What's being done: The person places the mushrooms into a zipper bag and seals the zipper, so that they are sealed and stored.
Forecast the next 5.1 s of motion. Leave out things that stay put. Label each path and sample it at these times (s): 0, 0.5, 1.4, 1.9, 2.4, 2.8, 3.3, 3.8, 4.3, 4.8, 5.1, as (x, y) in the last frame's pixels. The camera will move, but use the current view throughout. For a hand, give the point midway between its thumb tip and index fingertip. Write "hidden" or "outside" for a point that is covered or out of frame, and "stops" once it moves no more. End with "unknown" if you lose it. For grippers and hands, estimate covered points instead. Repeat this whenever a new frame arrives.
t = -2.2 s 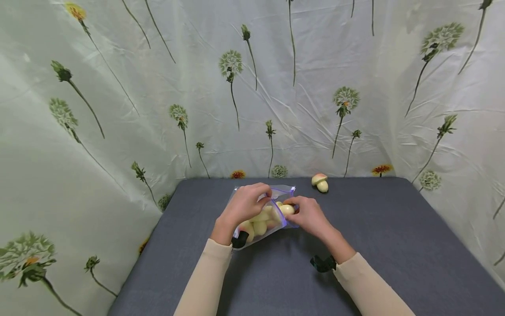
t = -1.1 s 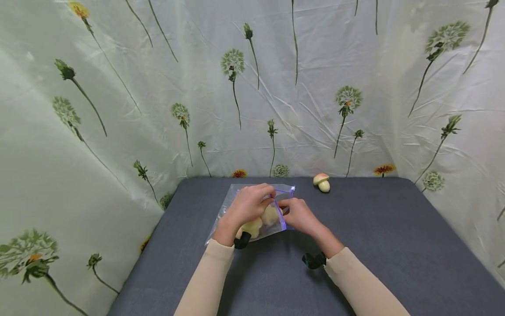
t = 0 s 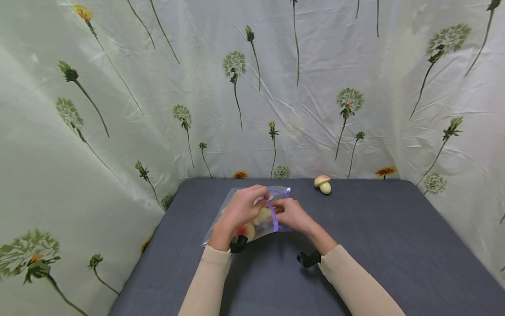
right hand: (264, 214) (268, 214) (285, 206) (296, 202) (307, 191) (315, 183) (322, 181) (323, 181) (322, 183) (323, 183) (326, 184)

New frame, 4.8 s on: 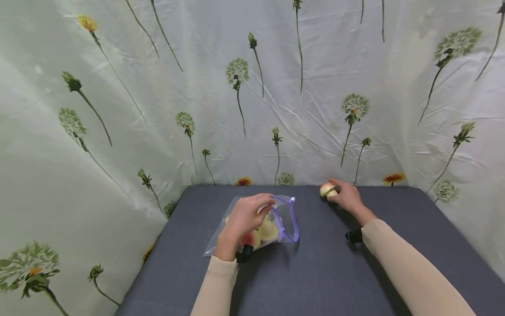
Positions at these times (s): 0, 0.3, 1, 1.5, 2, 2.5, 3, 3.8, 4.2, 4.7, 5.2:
cream toy mushroom with pink cap: (328, 191) (330, 190) (336, 191) (341, 193) (343, 196) (341, 200) (332, 205) (318, 207) (307, 213) (295, 223) (291, 228)
right hand: (328, 189) (331, 190) (338, 190) (343, 193) (346, 197) (343, 201) (335, 205) (321, 208) (310, 214) (298, 224) (292, 228)

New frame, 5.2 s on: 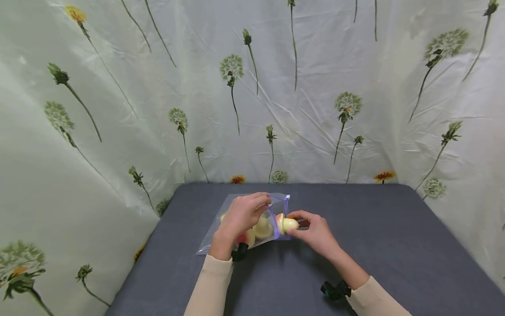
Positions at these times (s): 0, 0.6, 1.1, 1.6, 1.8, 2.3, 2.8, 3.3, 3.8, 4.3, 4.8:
cream toy mushroom with pink cap: (286, 225) (279, 224) (273, 223) (266, 223) (264, 227) (260, 232) (258, 233) hidden hidden hidden hidden
left hand: (269, 207) (270, 208) (270, 207) (268, 206) (267, 206) (268, 206) (268, 206) (270, 207) (269, 207) (271, 210) (279, 218)
right hand: (286, 226) (280, 225) (274, 222) (267, 223) (265, 225) (266, 230) (265, 232) (272, 226) (285, 217) (296, 205) (291, 200)

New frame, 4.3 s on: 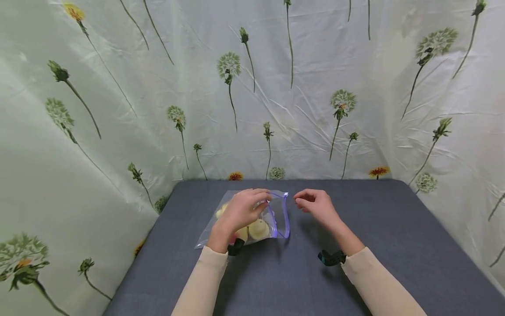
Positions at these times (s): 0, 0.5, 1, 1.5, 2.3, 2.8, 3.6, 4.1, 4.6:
left hand: (268, 205) (276, 212) (279, 227) (279, 258) (271, 259) (277, 266) (280, 270) (281, 272) (296, 257)
right hand: (292, 200) (288, 196) (287, 198) (288, 197) (288, 196) stops

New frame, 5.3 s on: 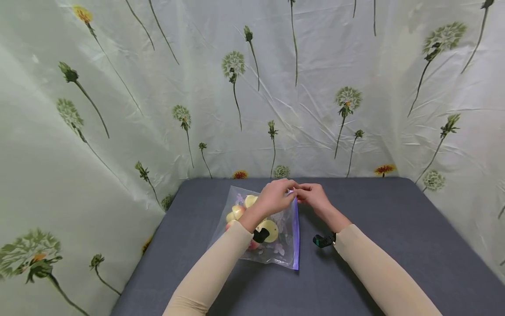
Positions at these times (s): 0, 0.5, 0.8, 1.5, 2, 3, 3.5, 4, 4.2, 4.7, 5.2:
left hand: (297, 193) (287, 188) (289, 190) (288, 190) (286, 189) (285, 188) (283, 187) (282, 185) stops
right hand: (292, 188) (291, 190) (291, 190) (290, 192) (289, 195) (288, 200) (287, 205) (287, 209) (288, 211) (289, 218) (292, 226)

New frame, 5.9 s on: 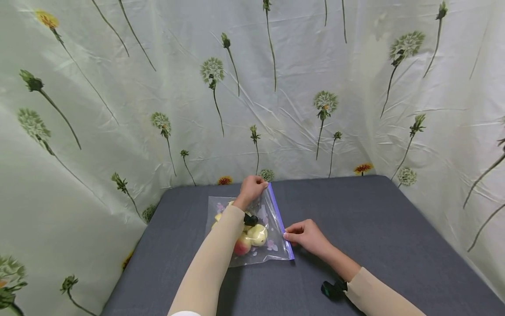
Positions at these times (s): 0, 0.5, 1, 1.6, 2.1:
clear zipper bag with purple seal: (249, 226) (250, 225) (253, 223) (258, 222) (261, 223)
left hand: (264, 185) (265, 184) (268, 182) (277, 180) (276, 178)
right hand: (282, 237) (285, 244) (289, 252) (294, 253) (298, 255)

